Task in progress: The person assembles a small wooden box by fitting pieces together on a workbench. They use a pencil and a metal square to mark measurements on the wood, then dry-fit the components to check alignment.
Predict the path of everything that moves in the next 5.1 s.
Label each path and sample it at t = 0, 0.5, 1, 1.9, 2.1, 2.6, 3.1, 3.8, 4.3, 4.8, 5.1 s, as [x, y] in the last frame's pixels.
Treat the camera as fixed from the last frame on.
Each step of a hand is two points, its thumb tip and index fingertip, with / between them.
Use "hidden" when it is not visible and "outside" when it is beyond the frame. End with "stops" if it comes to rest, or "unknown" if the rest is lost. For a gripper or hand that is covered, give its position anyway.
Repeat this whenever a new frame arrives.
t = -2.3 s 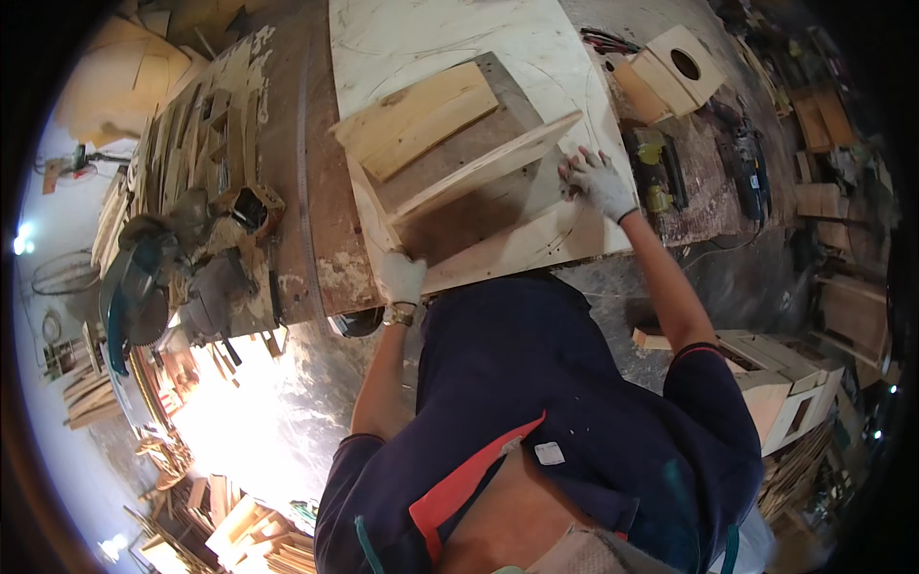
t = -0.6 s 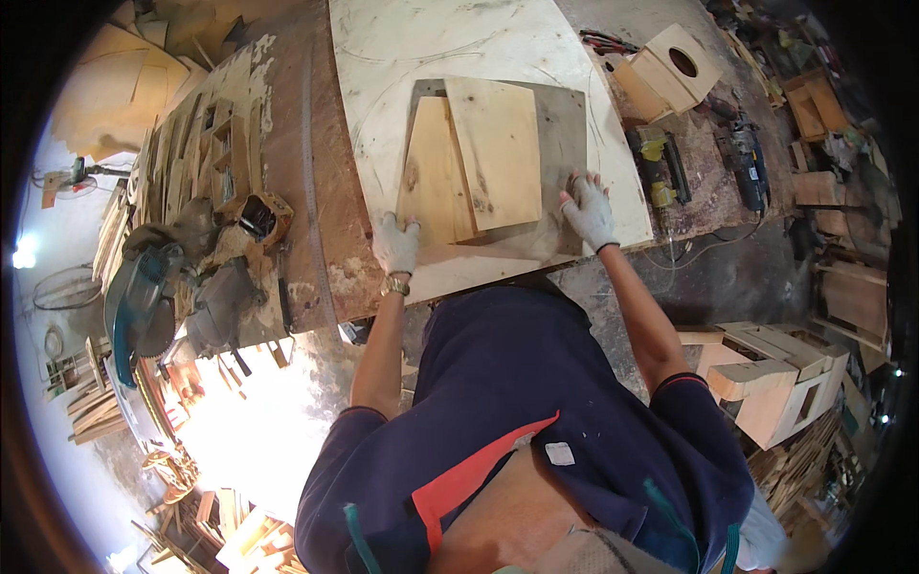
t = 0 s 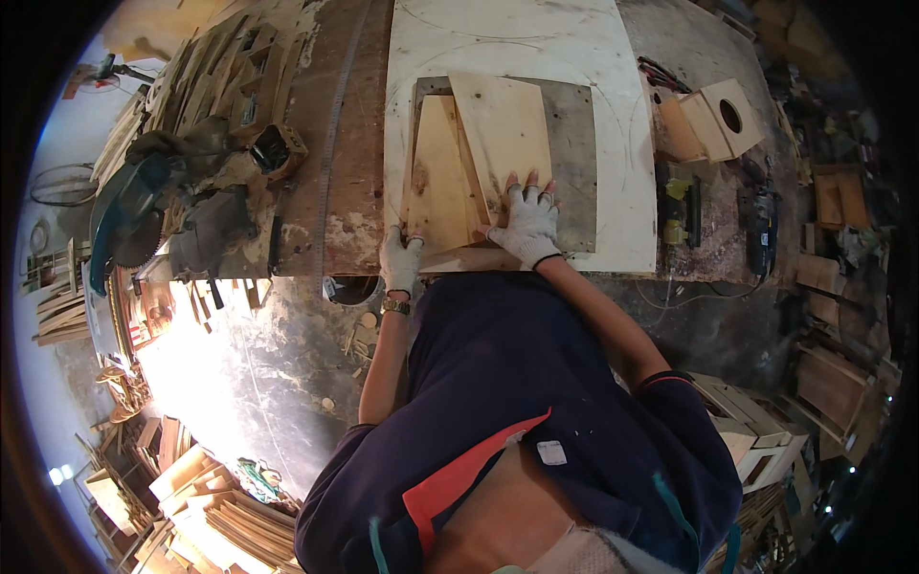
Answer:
tapered light plywood panel: [505, 146] [550, 127] [565, 134] [570, 134] [572, 134] [575, 132] [567, 130] [556, 127] [559, 132] [564, 138] [574, 129]
tapered plywood panel with one grey face: [441, 175] [444, 169] [435, 148] [453, 151] [421, 163] [460, 132] [454, 119] [437, 122] [445, 120] [450, 122] [457, 125]
left hand: [418, 232]/[404, 227] [418, 234]/[404, 227] [416, 230]/[397, 229] [399, 154]/[402, 143] [400, 132]/[402, 138] [437, 120]/[454, 103] [453, 177]/[430, 152] [455, 176]/[436, 162] [454, 176]/[433, 162] [453, 178]/[432, 158] [452, 178]/[427, 155]
right hand: [486, 230]/[517, 176] [556, 216]/[579, 180] [572, 215]/[595, 201] [567, 216]/[584, 203] [566, 217]/[584, 201] [563, 218]/[582, 200] [557, 222]/[585, 188] [563, 222]/[585, 192] [558, 224]/[583, 193] [558, 220]/[576, 197] [540, 220]/[560, 195]

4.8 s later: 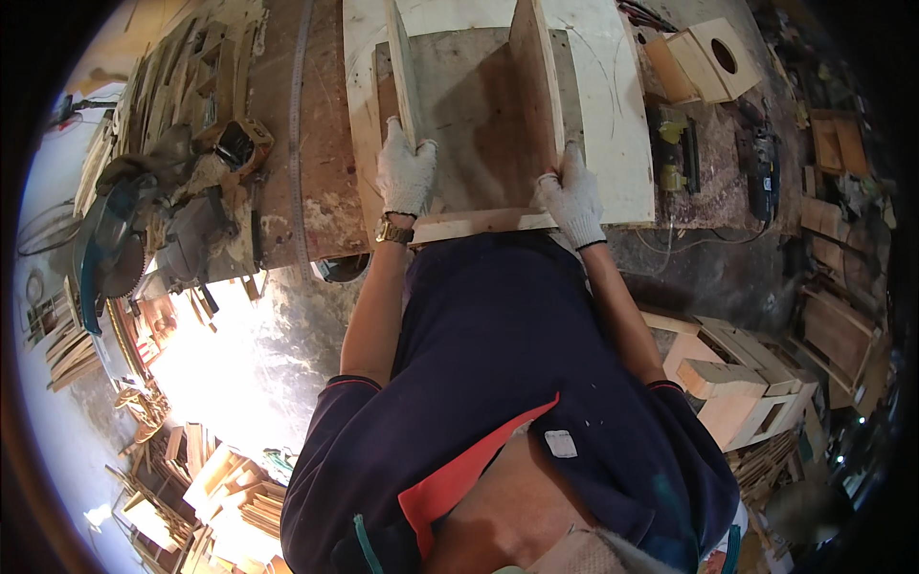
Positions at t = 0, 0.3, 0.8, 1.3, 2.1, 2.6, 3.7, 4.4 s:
tapered light plywood panel: [536, 86] [523, 78] [510, 73] [507, 72] [491, 52] [492, 50] [498, 71] [492, 82]
tapered plywood panel with one grey face: [402, 86] [407, 90] [389, 108] [349, 125] [363, 124] [389, 118] stops
left hand: [425, 141]/[400, 123] [424, 141]/[395, 121] [387, 142]/[346, 125] [340, 161]/[313, 153] [406, 130]/[383, 112] [421, 122]/[400, 99] [443, 155]/[422, 123] [443, 150]/[426, 122]
right hand: [545, 172]/[563, 146] [525, 174]/[544, 146] [513, 175]/[535, 148] [504, 176]/[525, 153] [482, 154]/[506, 137] [488, 150]/[509, 130] [504, 173]/[524, 147] [496, 184]/[518, 149]

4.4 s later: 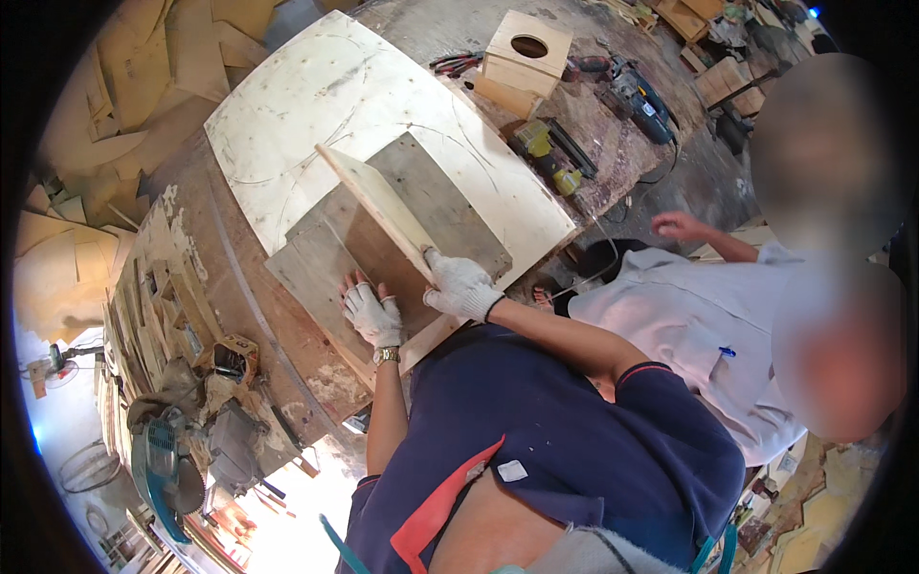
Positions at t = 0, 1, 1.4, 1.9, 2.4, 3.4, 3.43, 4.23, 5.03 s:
tapered light plywood panel: [382, 212] [370, 239] [388, 234] [383, 242] stops
left hand: [383, 287]/[357, 274] [369, 296]/[353, 282] [386, 283]/[372, 282] [385, 289]/[371, 293] [384, 290]/[370, 289] [386, 293]/[370, 295] [386, 293]/[370, 295] [389, 291]/[373, 288] [394, 291]/[378, 287]
right hand: [431, 293]/[431, 255] [390, 317]/[386, 267] [422, 298]/[424, 279] [607, 327]/[619, 328] [599, 311]/[608, 318] [516, 305]/[525, 298] [516, 305]/[526, 298] [646, 345]/[646, 350] [491, 105]/[499, 98]

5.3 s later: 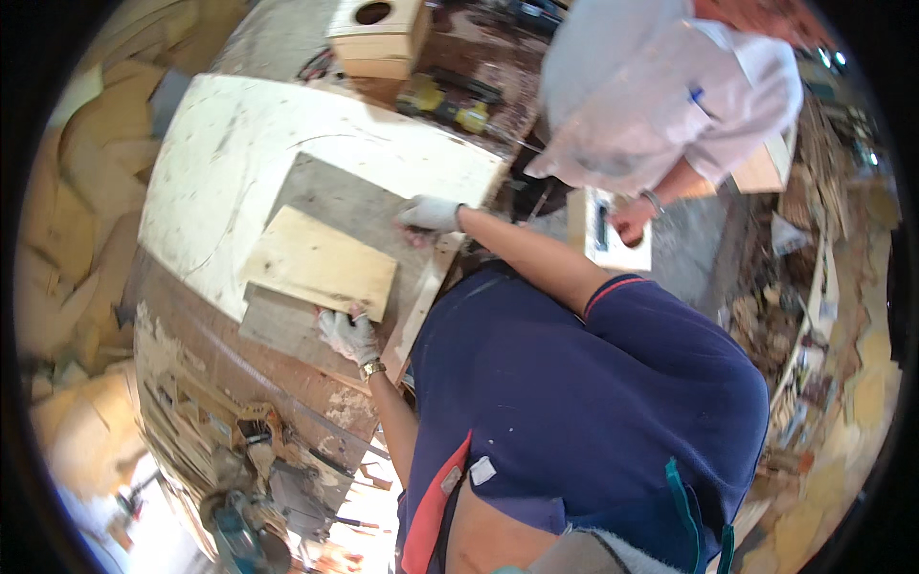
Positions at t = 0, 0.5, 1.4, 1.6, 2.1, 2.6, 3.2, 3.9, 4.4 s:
right hand: [397, 213]/[406, 226] [400, 224]/[408, 234] [399, 225]/[408, 234] [400, 225]/[410, 234] [399, 225]/[409, 233] [369, 5]/outside [372, 204]/[380, 218] [375, 214]/[383, 224] [365, 73]/[378, 59]

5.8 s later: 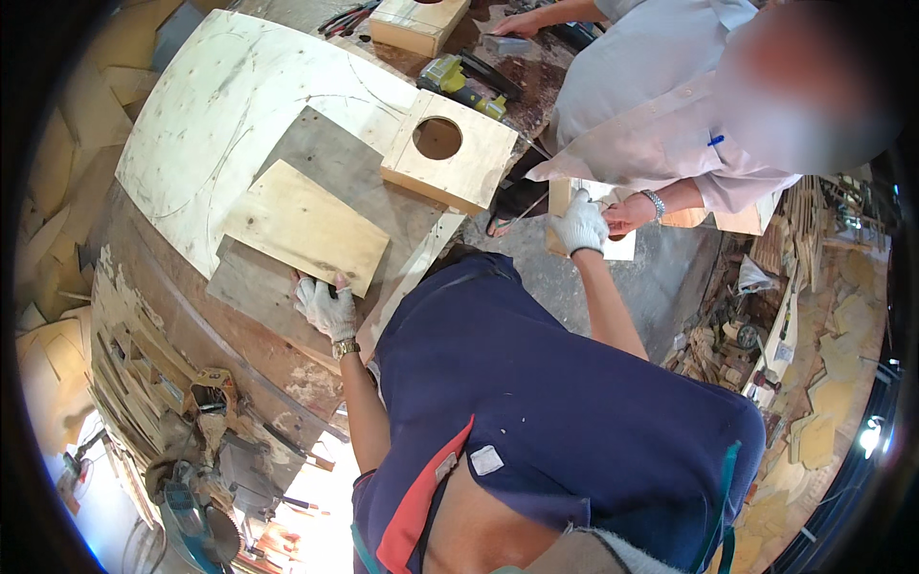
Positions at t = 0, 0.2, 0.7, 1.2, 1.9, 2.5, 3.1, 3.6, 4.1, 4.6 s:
open wooden box with round hole and slot: [592, 220] [564, 207] [489, 134] [460, 147] [454, 121] [459, 126] [450, 119] stops
left hand: [341, 275]/[325, 275] [341, 276]/[325, 275] [349, 263]/[333, 262] [362, 260]/[328, 253] [430, 162]/[423, 157] [477, 210]/[437, 194] [454, 200]/[432, 195] [453, 202]/[436, 197] [453, 198]/[437, 197] [459, 193]/[441, 193]
right hand: [549, 210]/[577, 198] [565, 189]/[588, 181] [556, 150]/[535, 145] [539, 132]/[532, 137] [522, 119]/[493, 136] [511, 161]/[499, 143] [509, 147]/[499, 136] [511, 146]/[502, 138] [510, 144]/[503, 135] [514, 140]/[508, 132]

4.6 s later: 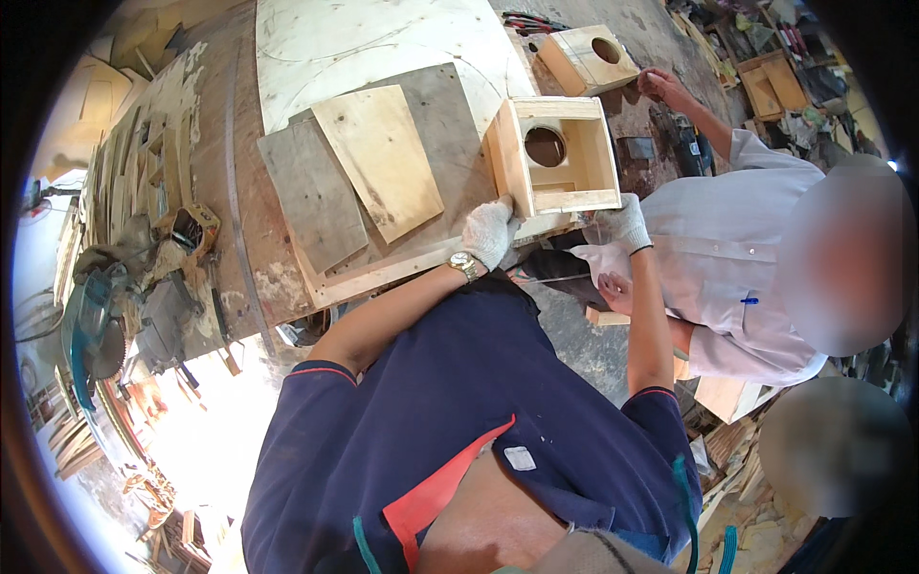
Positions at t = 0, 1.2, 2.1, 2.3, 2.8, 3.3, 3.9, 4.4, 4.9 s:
tapered light plywood panel: [379, 159] [379, 159] [379, 159] [379, 159] [382, 158] [388, 149] [397, 153] [392, 151] [406, 161]
tapered plywood panel with one grey face: [314, 192] [314, 192] [314, 192] [319, 194] [316, 170] [325, 153] [329, 148] [330, 146] [325, 142]
blue pen: [750, 300] hidden hidden [389, 87] [381, 168] [346, 207] [410, 172] [396, 153] [425, 166]
left hand: [521, 221]/[506, 211] [308, 251]/[295, 237] [301, 228]/[294, 225] [309, 216]/[304, 216] [348, 199]/[324, 191] [362, 197]/[333, 179] [368, 194]/[342, 172] [364, 194]/[339, 178] [360, 193]/[330, 171]
right hand: [591, 213]/[591, 204] [319, 98]/[323, 68] [362, 28]/outside [433, 108]/[464, 102] [401, 192]/[438, 176] [387, 228]/[415, 173] [431, 188]/[456, 182] [421, 166]/[432, 166] [450, 177]/[436, 184]

